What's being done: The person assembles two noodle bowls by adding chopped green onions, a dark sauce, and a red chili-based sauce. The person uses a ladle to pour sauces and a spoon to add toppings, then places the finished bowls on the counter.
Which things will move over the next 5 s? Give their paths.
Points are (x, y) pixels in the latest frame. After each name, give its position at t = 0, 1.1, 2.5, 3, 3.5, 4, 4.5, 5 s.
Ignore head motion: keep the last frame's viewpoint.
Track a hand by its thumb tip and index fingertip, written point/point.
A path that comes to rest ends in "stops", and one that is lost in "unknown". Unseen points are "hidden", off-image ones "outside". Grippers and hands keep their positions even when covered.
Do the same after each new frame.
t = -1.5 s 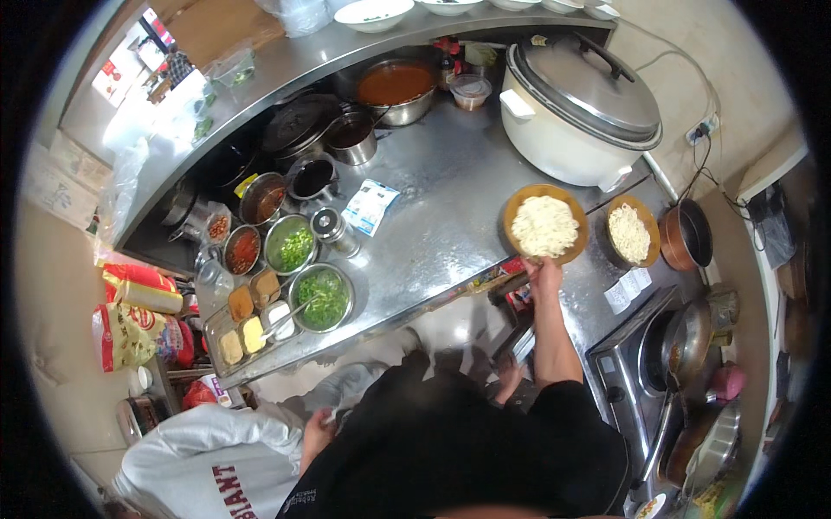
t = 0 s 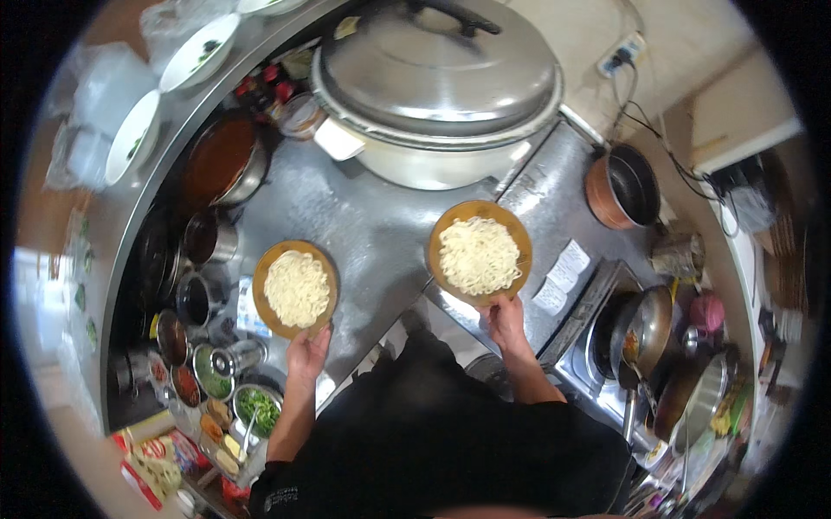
larger brown bowl of noodles: (295, 289) (298, 328) stops
smaller brown bowl of noodles: (480, 253) (369, 260) stops
left hand: (305, 329)/(313, 320) (293, 432)/(293, 423) (280, 440)/(277, 430) (281, 440)/(278, 431) (280, 437)/(277, 428) (287, 439)/(286, 430) stops
right hand: (493, 298)/(491, 280) (287, 411)/(276, 407) (289, 329)/(279, 321) (293, 326)/(283, 320) (352, 267)/(331, 252) (310, 382)/(297, 377) (313, 367)/(310, 360) (326, 371)/(325, 368)

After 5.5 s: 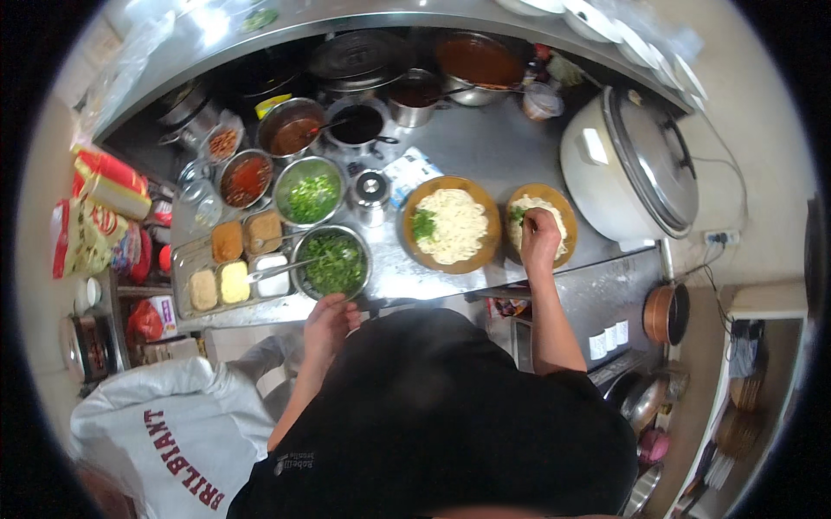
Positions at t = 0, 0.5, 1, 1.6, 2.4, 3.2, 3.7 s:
left hand: (339, 305)/(341, 295) (339, 305)/(340, 297) (333, 315)/(336, 305) (321, 313)/(323, 306) (320, 304)/(323, 298) (334, 297)/(333, 289) (329, 310)/(330, 301)
right hand: (528, 221)/(526, 215) (547, 213)/(543, 205) (342, 285)/(326, 284) (341, 279)/(329, 277) (334, 269)/(326, 263) (533, 223)/(528, 210) (548, 208)/(544, 200)

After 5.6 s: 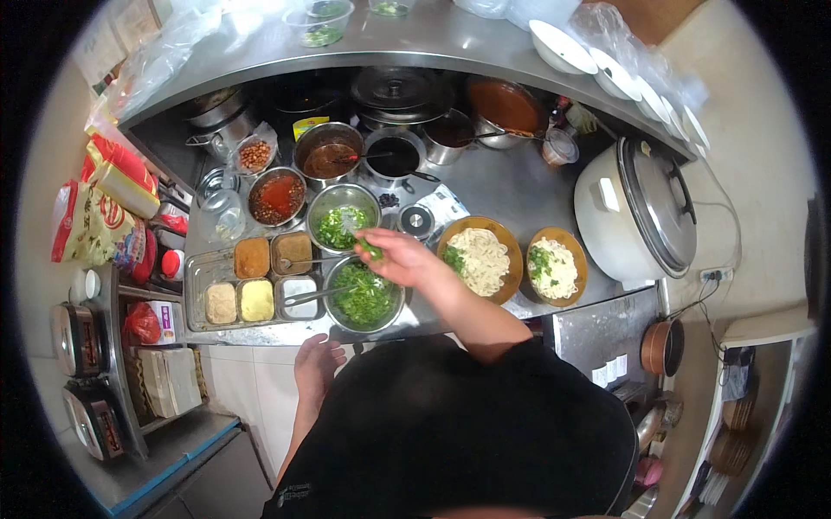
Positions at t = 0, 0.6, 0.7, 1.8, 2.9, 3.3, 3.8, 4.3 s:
left hand: (323, 344)/(326, 335) (353, 331)/(354, 325) (354, 331)/(354, 326) (342, 341)/(344, 335) (333, 344)/(335, 338) (328, 342)/(331, 336) (334, 333)/(335, 326) (322, 314)/(323, 305)
right hand: (367, 232)/(356, 232) (463, 238)/(457, 227) (464, 236)/(459, 227) (366, 253)/(362, 250) (339, 241)/(338, 235) (318, 216)/(319, 211) (504, 215)/(503, 206) (559, 238)/(553, 230)

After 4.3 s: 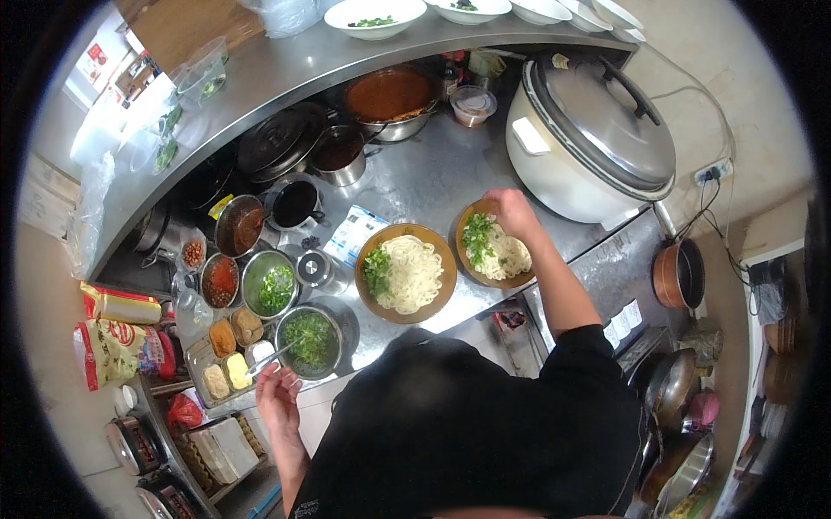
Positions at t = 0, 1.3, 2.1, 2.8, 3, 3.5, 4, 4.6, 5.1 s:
steel pot of dark sauce: (240, 226) (239, 221) (204, 257) (463, 290) (475, 289) (485, 282) (487, 283) (476, 279) (460, 281)
small ladle with red and black handle: (262, 218) (262, 218) (242, 267) (513, 280) (506, 313) (538, 285) (530, 294) (535, 291) (562, 242)
left hand: (273, 373)/(274, 365) (248, 243)/(249, 244) (224, 299)/(223, 300) (420, 319)/(424, 316) (432, 317)/(436, 313) (447, 312)/(448, 310) (446, 316)/(448, 314) (436, 315)/(440, 314) (421, 322)/(426, 317)
right hand: (495, 208)/(485, 202) (493, 235)/(489, 234) (355, 325)/(328, 270) (534, 296)/(528, 292) (532, 317)/(523, 315) (555, 297)/(545, 292) (557, 295)/(543, 297) (577, 286)/(561, 289) (603, 248)/(588, 248)

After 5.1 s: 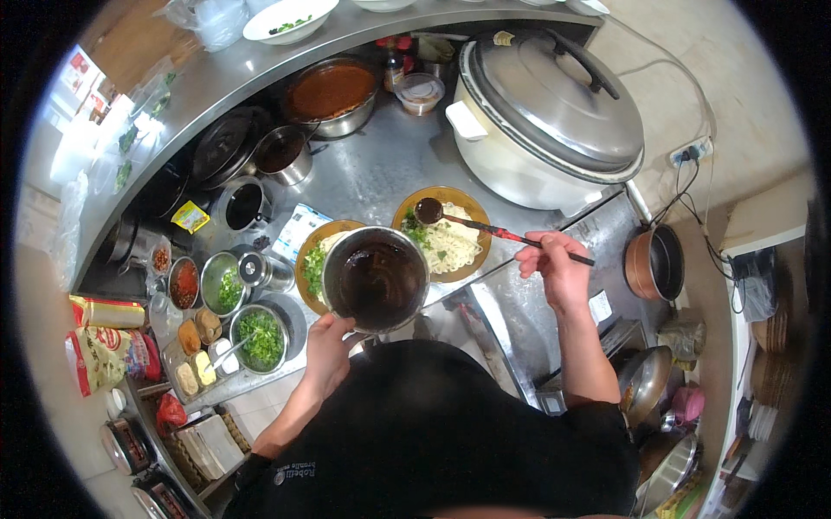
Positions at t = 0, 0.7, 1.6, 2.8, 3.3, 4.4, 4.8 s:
steel pot of dark sauce: (375, 279) (375, 285) (392, 288) (376, 300) (370, 310) (311, 333) (312, 329)
small ladle with red and black handle: (500, 232) (476, 251) (449, 299) (481, 244) (454, 278) (353, 309) (348, 301)
left hand: (350, 319)/(355, 315) (350, 326)/(355, 320) (366, 325)/(370, 321) (356, 343)/(358, 340) (353, 349)/(355, 346) (323, 366)/(327, 368) (324, 362)/(329, 363)
right hand: (544, 238)/(527, 239) (495, 275)/(489, 267) (473, 309)/(463, 304) (501, 262)/(494, 256) (501, 287)/(483, 287) (352, 314)/(350, 317) (353, 309)/(348, 313)

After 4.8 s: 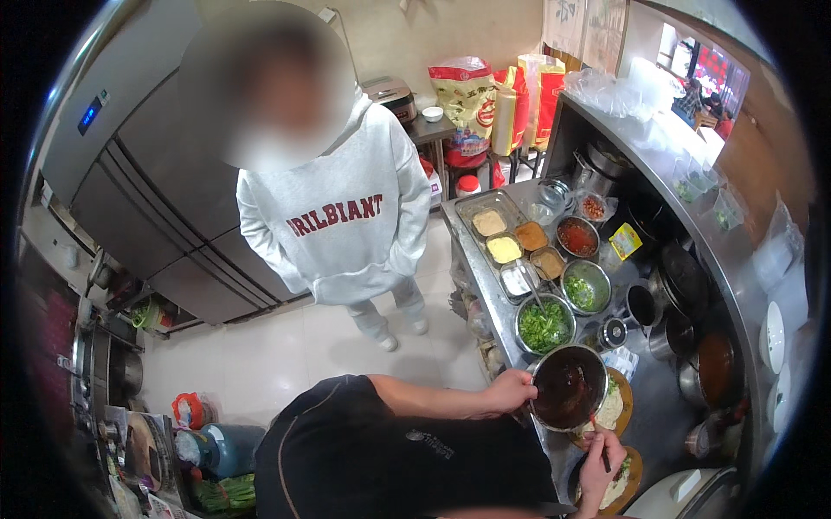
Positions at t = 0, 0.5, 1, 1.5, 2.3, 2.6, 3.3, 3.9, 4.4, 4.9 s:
steel pot of dark sauce: (567, 387) (566, 393) (570, 398) (566, 389) (535, 370) (535, 370) (544, 374) (550, 381) (553, 381) (547, 377)
small ladle with red and black handle: (595, 423) (587, 428) (580, 437) (596, 439) (603, 440) (597, 439) (596, 446) (565, 423) (591, 435) (600, 439)
left hand: (534, 393)/(532, 398) (531, 397)/(530, 399) (535, 401)/(538, 402) (529, 391)/(534, 392) (498, 381)/(505, 380) (497, 380)/(504, 380) (509, 383)/(514, 383) (514, 387)/(516, 388) (518, 387)/(519, 389) (511, 383)/(517, 383)
right hand: (601, 435)/(594, 429) (608, 452)/(599, 444) (595, 453)/(587, 447) (615, 462)/(605, 455) (605, 456)/(603, 449) (589, 461)/(592, 454) (589, 469)/(591, 461) (566, 441)/(565, 435) (606, 462)/(597, 452) (600, 459)/(597, 452)

